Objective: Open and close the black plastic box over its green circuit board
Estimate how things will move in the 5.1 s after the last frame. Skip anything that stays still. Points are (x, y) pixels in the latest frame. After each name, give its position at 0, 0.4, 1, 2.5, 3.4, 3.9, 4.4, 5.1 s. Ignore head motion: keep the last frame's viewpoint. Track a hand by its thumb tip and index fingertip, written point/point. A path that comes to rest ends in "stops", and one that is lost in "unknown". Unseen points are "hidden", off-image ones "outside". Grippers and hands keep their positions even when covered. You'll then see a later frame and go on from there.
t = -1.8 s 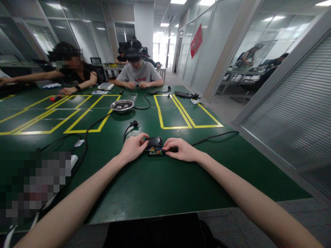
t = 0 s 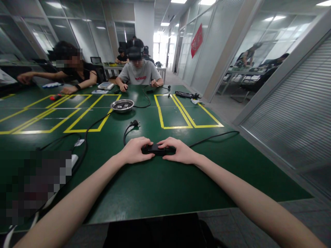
black plastic box cover: (157, 147) (158, 148) (158, 148) (160, 148) (162, 149) (166, 136) (203, 123) (206, 123)
flat black plastic box base: (158, 153) (158, 153) (159, 153) (158, 154) (162, 153) (166, 138) hidden hidden
left hand: (152, 155)/(150, 149) (155, 155)/(157, 146) (157, 156)/(157, 146) (106, 141)/(89, 134) (164, 158)/(159, 149) (160, 148)/(161, 134) (163, 157)/(166, 151) (162, 157)/(166, 151)
right hand: (164, 157)/(158, 150) (162, 154)/(156, 147) (162, 153)/(154, 146) (162, 153)/(160, 149) (163, 148)/(160, 147) (170, 139)/(165, 130) (202, 123)/(205, 118) (203, 126)/(205, 121)

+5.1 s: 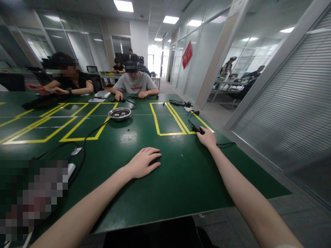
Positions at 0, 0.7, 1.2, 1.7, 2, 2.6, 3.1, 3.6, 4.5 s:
black plastic box cover: (199, 130) (197, 131) (198, 132) (154, 159) (153, 161) (155, 151) (153, 150) (153, 148) (151, 146)
flat black plastic box base: hidden (200, 136) (189, 146) (162, 171) (162, 173) (162, 173) (156, 168) (157, 163) (157, 163)
green circuit board with power cord: hidden (201, 131) (204, 131) (162, 162) (159, 164) (160, 158) (164, 154) (154, 157) (153, 155)
left hand: (159, 163)/(163, 157) (161, 162)/(163, 157) (161, 162)/(163, 157) (161, 166)/(158, 157) (161, 180)/(154, 164) (155, 173)/(154, 154) (152, 168)/(151, 151) (152, 167)/(152, 153) (155, 162)/(153, 154)
right hand: (197, 132)/(198, 127) (204, 130)/(205, 130) (199, 132)/(203, 130) (163, 170)/(155, 162) (162, 170)/(155, 162) (162, 163)/(160, 154) (167, 153)/(174, 155) (158, 157)/(163, 159) (157, 153)/(155, 151)

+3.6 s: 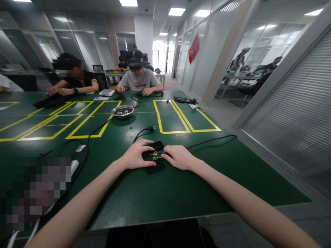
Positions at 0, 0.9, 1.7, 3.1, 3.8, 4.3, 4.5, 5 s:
left hand: (155, 165)/(155, 152) (157, 160)/(156, 152) (147, 142)/(139, 152) (151, 152)/(142, 164) (148, 151)/(142, 160) (146, 146)/(143, 150) (146, 147)/(146, 143) (150, 151)/(147, 150)
right hand: (161, 156)/(166, 158) (160, 152)/(158, 149) (164, 149)/(163, 150) (165, 154)/(171, 160) (163, 151)/(159, 150) (163, 148)/(159, 145) (164, 148)/(160, 143) (162, 148)/(162, 144)

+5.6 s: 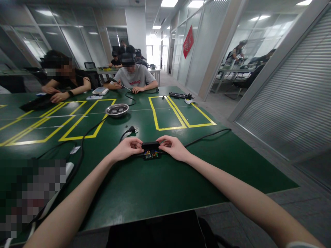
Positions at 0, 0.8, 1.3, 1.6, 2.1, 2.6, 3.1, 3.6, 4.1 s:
black plastic box cover: (151, 146) (153, 151) (152, 153) (151, 154) (153, 153) (152, 156) (152, 155) stops
left hand: (145, 152)/(143, 148) (148, 160)/(148, 153) (147, 164)/(149, 155) (147, 166)/(147, 156) (146, 163)/(148, 156) (149, 165)/(152, 155) (147, 163)/(153, 153) (153, 163)/(155, 154) (154, 161)/(156, 153)
right hand: (159, 148)/(156, 143) (164, 151)/(158, 153) (162, 161)/(156, 154) (161, 162)/(156, 154) (162, 162)/(154, 154) (162, 165)/(152, 155) (159, 162)/(152, 154) (159, 164)/(153, 154) (159, 160)/(154, 154)

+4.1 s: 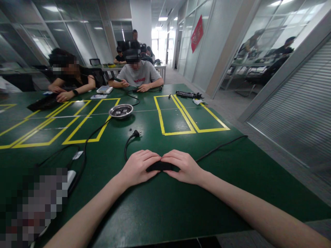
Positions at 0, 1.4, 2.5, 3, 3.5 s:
black plastic box cover: (161, 165) (164, 162) (168, 150) (209, 121) (214, 125)
flat black plastic box base: (161, 169) (163, 167) (167, 155) hidden hidden
left hand: (160, 169)/(161, 160) (161, 169)/(161, 159) (157, 163)/(160, 146) (161, 171)/(164, 166) (160, 171)/(164, 166)
right hand: (165, 169)/(160, 163) (166, 168)/(162, 161) (171, 156)/(162, 144) (204, 124)/(207, 116) (209, 127)/(211, 121)

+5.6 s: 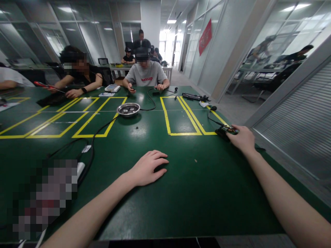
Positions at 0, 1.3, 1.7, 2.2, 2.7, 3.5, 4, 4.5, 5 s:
black plastic box cover: (222, 132) (164, 158) (164, 157) (164, 156) (165, 154) (165, 153) (165, 152) stops
flat black plastic box base: (225, 138) (171, 182) (171, 182) (166, 181) (168, 179) (168, 175) stops
green circuit board with power cord: (228, 130) (176, 173) (176, 164) (171, 167) (177, 163) (166, 165) (163, 163) (164, 160) (164, 168)
left hand: (165, 171)/(170, 165) (164, 180)/(163, 157) (163, 181)/(164, 157) (157, 182)/(164, 156) (158, 177)/(163, 155) (160, 172)/(164, 155) (159, 171)/(163, 154) (158, 158)/(157, 152) (158, 159)/(146, 169)
right hand: (225, 132)/(227, 128) (179, 176)/(170, 169) (177, 166)/(173, 162) (174, 168)/(167, 162) (182, 161)/(179, 161) (171, 162)/(170, 165) (168, 160)/(167, 163) (168, 158)/(167, 161) (170, 164)/(167, 167)

